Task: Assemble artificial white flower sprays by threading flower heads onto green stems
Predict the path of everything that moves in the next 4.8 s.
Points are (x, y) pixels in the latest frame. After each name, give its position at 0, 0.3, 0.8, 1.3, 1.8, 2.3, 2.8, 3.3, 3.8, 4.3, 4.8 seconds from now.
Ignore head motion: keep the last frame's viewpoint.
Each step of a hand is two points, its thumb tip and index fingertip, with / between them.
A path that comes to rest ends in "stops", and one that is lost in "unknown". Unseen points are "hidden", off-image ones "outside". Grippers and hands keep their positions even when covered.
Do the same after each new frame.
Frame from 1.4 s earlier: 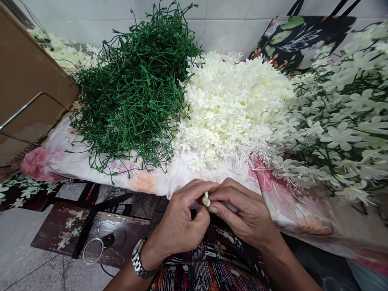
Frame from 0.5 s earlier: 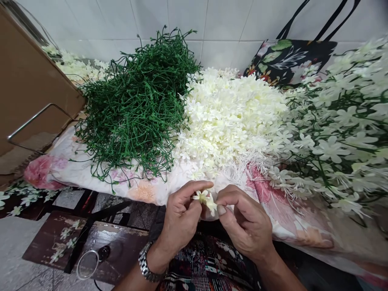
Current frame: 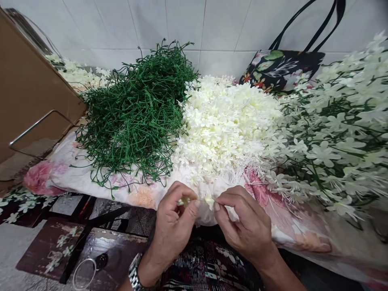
small stack of white flower petals: (185, 200) (188, 208) (178, 198) (190, 206) (190, 209) (190, 210) (190, 214) (190, 215) (190, 213) (182, 195) (193, 206)
white flower head: (210, 201) (208, 202) (226, 195) (214, 201) (208, 202) (210, 207) (212, 216) (212, 221) (212, 214) (226, 198) (217, 204)
left hand: (200, 200)/(200, 204) (202, 205)/(207, 213) (185, 195)/(190, 204) (207, 201)/(208, 203) (204, 201)/(209, 209) (206, 208)/(213, 217) (214, 215)/(216, 226) (223, 220)/(214, 233) (215, 212)/(212, 225) (189, 189)/(195, 193) (213, 203)/(217, 210)
right hand: (219, 203)/(216, 208) (213, 206)/(208, 211) (236, 196)/(235, 202) (227, 201)/(224, 206) (217, 207)/(211, 205) (214, 214)/(211, 215) (217, 223)/(212, 225) (217, 225)/(210, 228) (220, 211)/(219, 219) (233, 194)/(232, 201) (229, 200)/(225, 203)

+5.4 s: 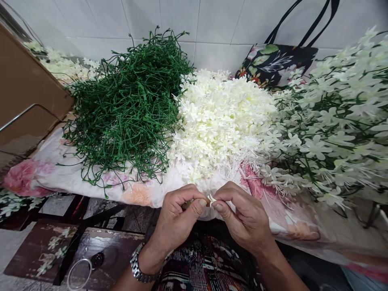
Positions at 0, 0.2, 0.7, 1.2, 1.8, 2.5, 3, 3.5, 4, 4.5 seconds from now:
small stack of white flower petals: (187, 204) (185, 201) (189, 211) (185, 208) (181, 206) (186, 202) (189, 199) (198, 203) (202, 202) (206, 197)
left hand: (209, 199)/(210, 214) (205, 200)/(206, 204) (204, 205)/(209, 210) (203, 208)/(207, 212) (184, 197)/(190, 207) (175, 177)/(177, 174) (187, 198)/(191, 178) (197, 199)/(197, 205) (196, 201)/(199, 209) (202, 203)/(208, 212)
right hand: (215, 201)/(215, 207) (217, 202)/(214, 209) (215, 202)/(210, 207) (213, 205)/(208, 211) (223, 194)/(220, 202) (205, 192)/(200, 194) (201, 200)/(198, 197) (208, 205)/(203, 209) (210, 203)/(209, 216) (210, 202)/(209, 219)

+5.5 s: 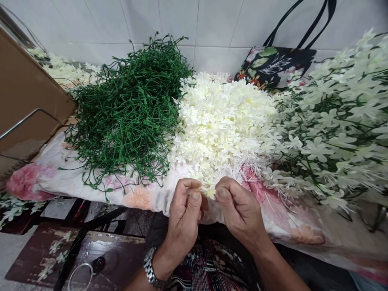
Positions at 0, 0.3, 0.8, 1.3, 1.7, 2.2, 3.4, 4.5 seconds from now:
small stack of white flower petals: (209, 192) (209, 197) (207, 201) (208, 205) (208, 206) (208, 208) (196, 192) (203, 199)
left hand: (196, 190)/(199, 190) (197, 190)/(206, 195) (204, 199)/(204, 198) (204, 201)/(208, 202) (205, 201)/(207, 204) (205, 204)/(209, 206) (194, 190)/(192, 191) (195, 197)/(198, 200)
right hand: (218, 188)/(220, 204) (219, 195)/(220, 209) (220, 200)/(217, 200) (212, 209)/(213, 210) (212, 213)/(211, 213) (212, 212)/(211, 214) (221, 185)/(217, 179) (212, 201)/(211, 209)

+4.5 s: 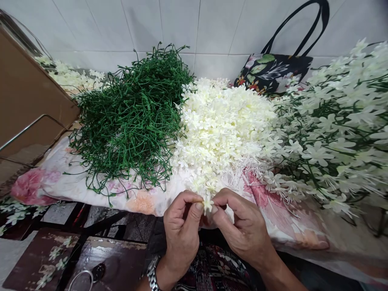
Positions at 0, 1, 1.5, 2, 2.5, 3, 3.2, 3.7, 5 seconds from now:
small stack of white flower petals: (207, 204) (205, 205) (201, 203) (201, 197) (209, 213) (207, 214) (213, 211) (225, 202) (222, 204)
white flower head: hidden hidden hidden hidden hidden hidden (198, 211) (203, 187) hidden
left hand: (199, 201)/(202, 204) (200, 201)/(199, 205) (196, 200)/(192, 205) (197, 197)/(192, 202) (204, 218)/(206, 215) (204, 213)/(202, 217) (198, 207)/(196, 211) (197, 189)/(204, 183) (210, 207)/(218, 206)
right hand: (216, 205)/(215, 213) (216, 205)/(215, 216) (224, 198)/(223, 208) (216, 203)/(214, 204) (212, 215)/(212, 226) (212, 213)/(208, 223) (216, 211)/(214, 221) (228, 203)/(228, 209) (227, 206)/(227, 214)

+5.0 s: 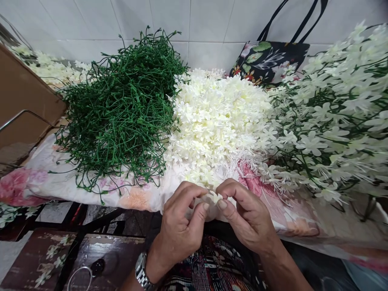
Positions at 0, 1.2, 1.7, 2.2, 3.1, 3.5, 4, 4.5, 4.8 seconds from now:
small stack of white flower petals: (215, 198) (217, 212) hidden hidden hidden hidden hidden hidden hidden
left hand: (203, 201)/(211, 200) (205, 204)/(209, 215) (185, 179)/(193, 176) (187, 185)/(198, 190) (193, 185)/(204, 184) (197, 176)/(207, 179) (181, 179)/(190, 180) (143, 169)/(144, 166) (147, 171)/(151, 175)
right hand: (220, 199)/(220, 207) (222, 210)/(230, 222) (219, 178)/(211, 172) (214, 182)/(208, 191) (266, 173)/(256, 173) (255, 163)/(242, 168) (249, 168)/(243, 173) (243, 170)/(237, 170) (243, 171)/(238, 175)

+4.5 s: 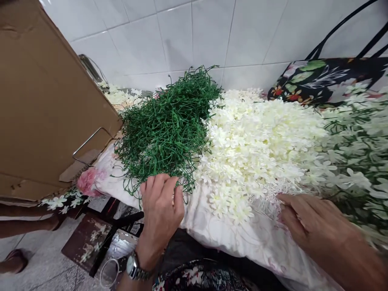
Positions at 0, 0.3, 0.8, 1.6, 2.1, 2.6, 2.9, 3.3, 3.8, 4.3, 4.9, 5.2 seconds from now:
white flower head: hidden hidden hidden hidden hidden (256, 205) (254, 209) (255, 215) (262, 232) (264, 247) (272, 233) (273, 235)
thin white stamen: hidden hidden hidden (285, 219) (282, 221) (269, 217) (262, 209) (260, 215) (265, 232) (266, 245) (276, 232) (277, 233)
green branched plastic stem: hidden hidden (199, 197) (191, 190) (191, 190) (191, 190) (191, 190) (191, 190) (191, 190) (191, 190) (188, 179) (193, 183)
left hand: (177, 185)/(179, 182) (180, 187)/(183, 191) (179, 204)/(189, 211) (218, 213)/(228, 223) (240, 204)/(248, 215) (248, 197)/(249, 207) (247, 203)/(250, 214) (250, 212)/(257, 220) (258, 229)/(263, 231) (262, 239)/(268, 253) (204, 188)/(206, 194) (201, 192)/(210, 199)
right hand: (286, 207)/(277, 205) (286, 209)/(279, 211) (287, 207)/(285, 212) (298, 219)/(293, 222) (294, 226)/(290, 226) (278, 222)/(277, 223) (271, 213)/(266, 216) (267, 215)/(265, 218) (270, 236)/(271, 238) (268, 243)/(264, 237) (282, 233)/(278, 236) (281, 234)/(278, 237)

